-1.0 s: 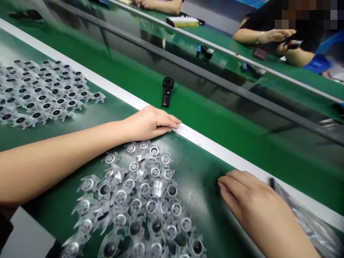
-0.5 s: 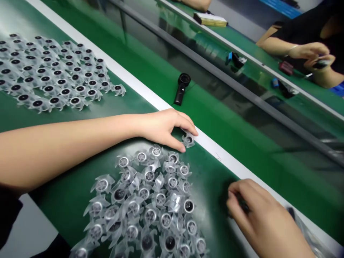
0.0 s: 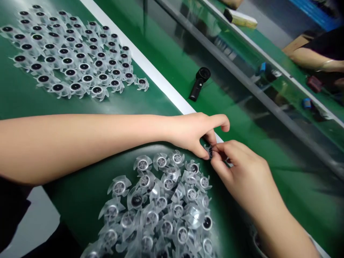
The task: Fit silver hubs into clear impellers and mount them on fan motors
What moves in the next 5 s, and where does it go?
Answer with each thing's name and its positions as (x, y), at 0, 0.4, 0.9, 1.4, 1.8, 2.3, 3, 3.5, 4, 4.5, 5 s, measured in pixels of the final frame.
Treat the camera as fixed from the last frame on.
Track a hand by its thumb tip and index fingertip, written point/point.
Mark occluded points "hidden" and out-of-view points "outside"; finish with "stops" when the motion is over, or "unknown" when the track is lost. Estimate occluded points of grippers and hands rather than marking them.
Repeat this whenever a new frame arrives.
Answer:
clear impeller: (208, 151) (208, 151) (210, 149) (184, 126) (166, 110) (146, 92) stops
clear impeller: (177, 158) (177, 158) (177, 158) (177, 158) (185, 149) (213, 156) (210, 162) (212, 161) (187, 124) (157, 91) (157, 91)
clear impeller: (193, 168) (193, 168) (193, 168) (193, 168) (193, 168) (193, 168) (193, 168) (193, 168) (193, 168) (199, 163) (208, 155)
left hand: (205, 156)/(227, 137) (204, 155)/(226, 137) (206, 156)/(216, 155) unknown
right hand: (214, 154)/(213, 155) (213, 156)/(213, 156) (246, 196)/(243, 181) (270, 229)/(267, 224) (258, 228)/(249, 233) (254, 225)/(260, 244) (215, 163)/(217, 170) (223, 186)/(215, 180) (277, 231)/(272, 218) (257, 233)/(248, 235) (257, 234)/(253, 247)

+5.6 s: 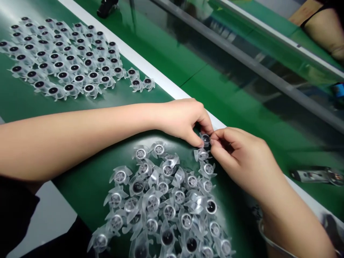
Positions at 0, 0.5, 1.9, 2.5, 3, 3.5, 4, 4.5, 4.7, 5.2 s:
clear impeller: (206, 140) (203, 135) hidden hidden outside outside outside outside outside (335, 134)
black handheld fan body: (317, 176) (317, 176) (291, 138) outside hidden hidden hidden hidden hidden hidden
left hand: (198, 143)/(211, 140) (199, 142)/(207, 142) (281, 135)/(270, 126) outside/(329, 112) outside unknown

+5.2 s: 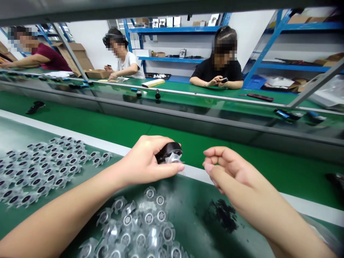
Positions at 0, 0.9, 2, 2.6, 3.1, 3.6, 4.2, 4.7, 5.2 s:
clear impeller: (150, 193) (150, 193) (196, 184) (206, 197) (201, 180) (191, 166) (189, 165) (193, 172) (193, 175)
black handheld fan body: (168, 152) (153, 130) (76, 123) stops
black handheld fan body: (336, 183) (336, 183) (336, 183) (336, 183) (336, 183) (282, 179) (214, 174) (212, 179) (206, 182)
left hand: (184, 166)/(179, 153) (158, 140)/(156, 125) (192, 199)/(200, 184) (210, 216)/(215, 186) (206, 198)/(205, 173) (197, 178)/(197, 157) (197, 186)/(193, 156) (197, 186)/(195, 166) (198, 187)/(197, 167)
right hand: (204, 163)/(206, 157) (212, 205)/(210, 215) (210, 194)/(208, 201) (218, 201)/(215, 205) (248, 180)/(245, 172) unknown

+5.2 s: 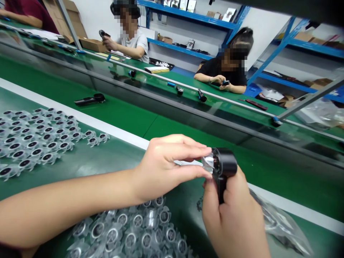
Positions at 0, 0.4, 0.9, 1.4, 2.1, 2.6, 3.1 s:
clear impeller: (159, 186) (159, 186) (159, 186) (159, 186) (161, 184) (172, 168) (176, 172)
black handheld fan body: (223, 171) (219, 169) (218, 169) (215, 168) (211, 148) (199, 145) (199, 145)
left hand: (211, 175)/(216, 156) (214, 170)/(212, 150) (209, 169)/(209, 154) (214, 161)/(211, 154) (157, 189)/(168, 189) (169, 168)/(176, 178) (173, 178)/(184, 168)
right hand: (213, 178)/(215, 158) (214, 176)/(220, 154) (210, 175)/(219, 150) (208, 175)/(212, 149) (213, 159)/(214, 160) (207, 200)/(204, 199) (195, 181)/(195, 185)

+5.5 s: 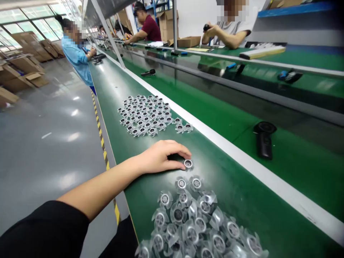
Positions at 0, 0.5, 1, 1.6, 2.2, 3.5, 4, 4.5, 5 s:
clear impeller: (188, 164) (174, 136) (182, 128) (182, 128) (182, 128) hidden hidden hidden hidden
clear impeller: (196, 183) (196, 183) (203, 181) (237, 183) (235, 187) (178, 133) hidden hidden hidden
left hand: (187, 170)/(192, 158) (173, 145)/(179, 138) (209, 185)/(213, 182) (237, 192)/(247, 190) (230, 190)/(247, 171) (186, 144)/(183, 133) (186, 126)/(188, 115) outside/(180, 190) (209, 220)/(234, 187)

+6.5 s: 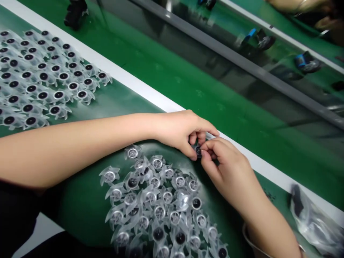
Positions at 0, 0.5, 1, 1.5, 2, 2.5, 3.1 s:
clear impeller: (198, 150) (198, 150) (199, 150) (197, 149) (191, 145) hidden hidden
clear impeller: (133, 153) (133, 153) (133, 153) (133, 153) (133, 153) (132, 152) (196, 146)
left hand: (192, 156)/(219, 138) (192, 157)/(214, 140) (194, 158)/(210, 143) (193, 158)/(209, 143) (182, 148)/(202, 139) (127, 148)/(146, 140) (190, 147)/(190, 157)
right hand: (203, 153)/(203, 156) (200, 153)/(201, 155) (206, 165)/(202, 154) (207, 167)/(198, 149) (215, 167)/(207, 145) (258, 206)/(256, 198) (243, 198)/(241, 192)

